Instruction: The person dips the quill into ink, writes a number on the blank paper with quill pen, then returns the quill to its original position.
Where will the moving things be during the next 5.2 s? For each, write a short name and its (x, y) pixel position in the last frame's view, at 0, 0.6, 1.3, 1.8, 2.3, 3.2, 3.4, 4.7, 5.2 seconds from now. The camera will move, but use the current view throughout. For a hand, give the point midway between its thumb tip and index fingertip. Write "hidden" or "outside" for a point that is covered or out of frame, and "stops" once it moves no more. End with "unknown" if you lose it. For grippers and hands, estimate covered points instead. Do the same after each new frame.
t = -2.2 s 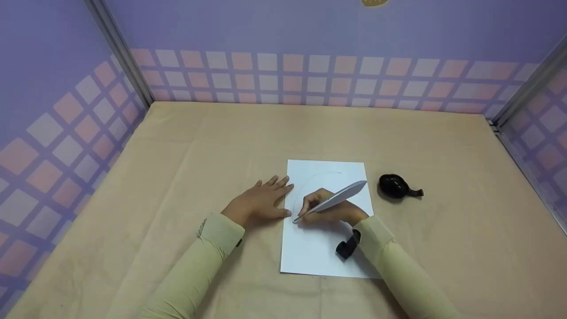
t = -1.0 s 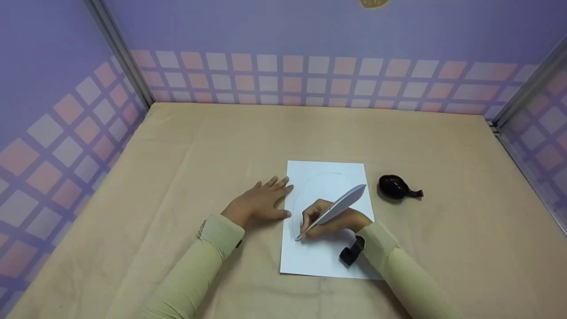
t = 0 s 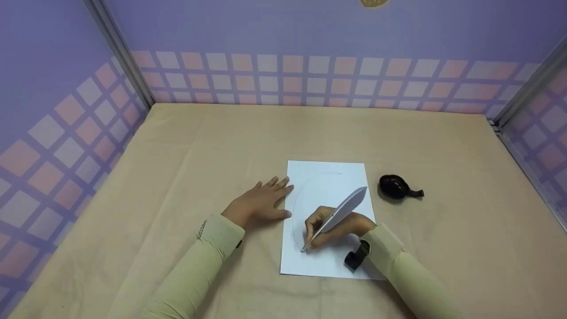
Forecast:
white feather quill pen: (335, 218) (338, 222) (344, 227) (348, 227) (353, 228) (363, 227) (365, 226) (380, 223) (383, 219)
right hand: (307, 243) (312, 248) (319, 254) (324, 255) (329, 258) (341, 255) (344, 255) (357, 251) (361, 249)

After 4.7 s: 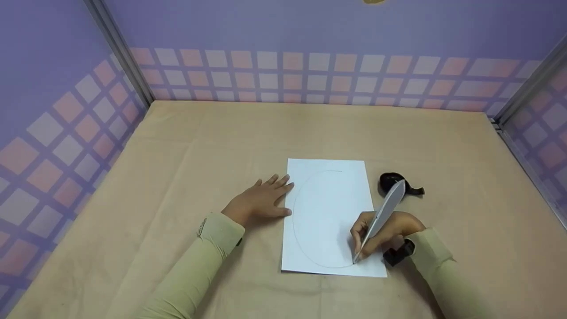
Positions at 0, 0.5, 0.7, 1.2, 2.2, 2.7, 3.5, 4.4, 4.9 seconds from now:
white feather quill pen: (380, 221) (383, 217) (384, 217) (383, 216) (386, 212) (389, 210) (391, 207) (395, 204) (396, 202)
right hand: (357, 249) (361, 247) (361, 245) (361, 245) (365, 240) (367, 238) (368, 234) (369, 229) (366, 223)

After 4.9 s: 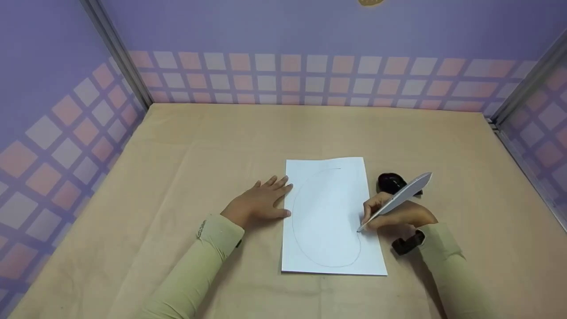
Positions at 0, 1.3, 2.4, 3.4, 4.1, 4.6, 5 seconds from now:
white feather quill pen: (394, 202) (391, 197) (381, 195) (367, 193) (364, 192) (362, 191) (357, 189)
right hand: (365, 224) (356, 210) (345, 206) (334, 205) (331, 205) (329, 204) (326, 204)

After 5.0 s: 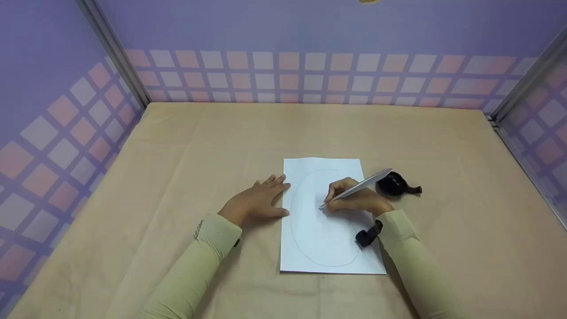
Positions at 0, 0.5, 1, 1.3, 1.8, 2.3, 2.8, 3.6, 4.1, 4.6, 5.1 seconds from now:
white feather quill pen: (356, 188) (347, 189) (341, 190) (338, 192) (339, 192) (336, 194) (332, 196) (326, 200) (326, 201) (325, 202) (332, 200)
right hand: (325, 203) (317, 205) (311, 207) (308, 207) (309, 208) (306, 209) (302, 213) (298, 219) (299, 220) (298, 220) (302, 215)

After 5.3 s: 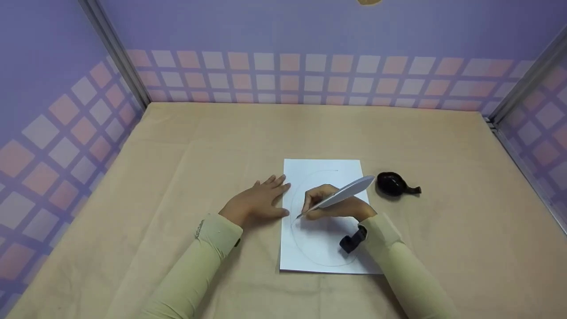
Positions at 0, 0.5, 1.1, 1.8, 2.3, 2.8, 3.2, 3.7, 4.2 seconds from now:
white feather quill pen: (337, 197) (349, 195) (374, 195) (403, 194) (422, 196) (443, 199) (449, 202) stops
right hand: (303, 214) (310, 206) (330, 196) (356, 185) (374, 182) (394, 183) (403, 185) (409, 185) (412, 188)

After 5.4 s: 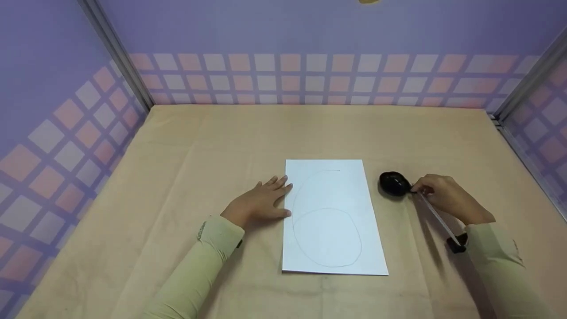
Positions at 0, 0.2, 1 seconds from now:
white feather quill pen: (439, 220) (430, 224) (420, 227)

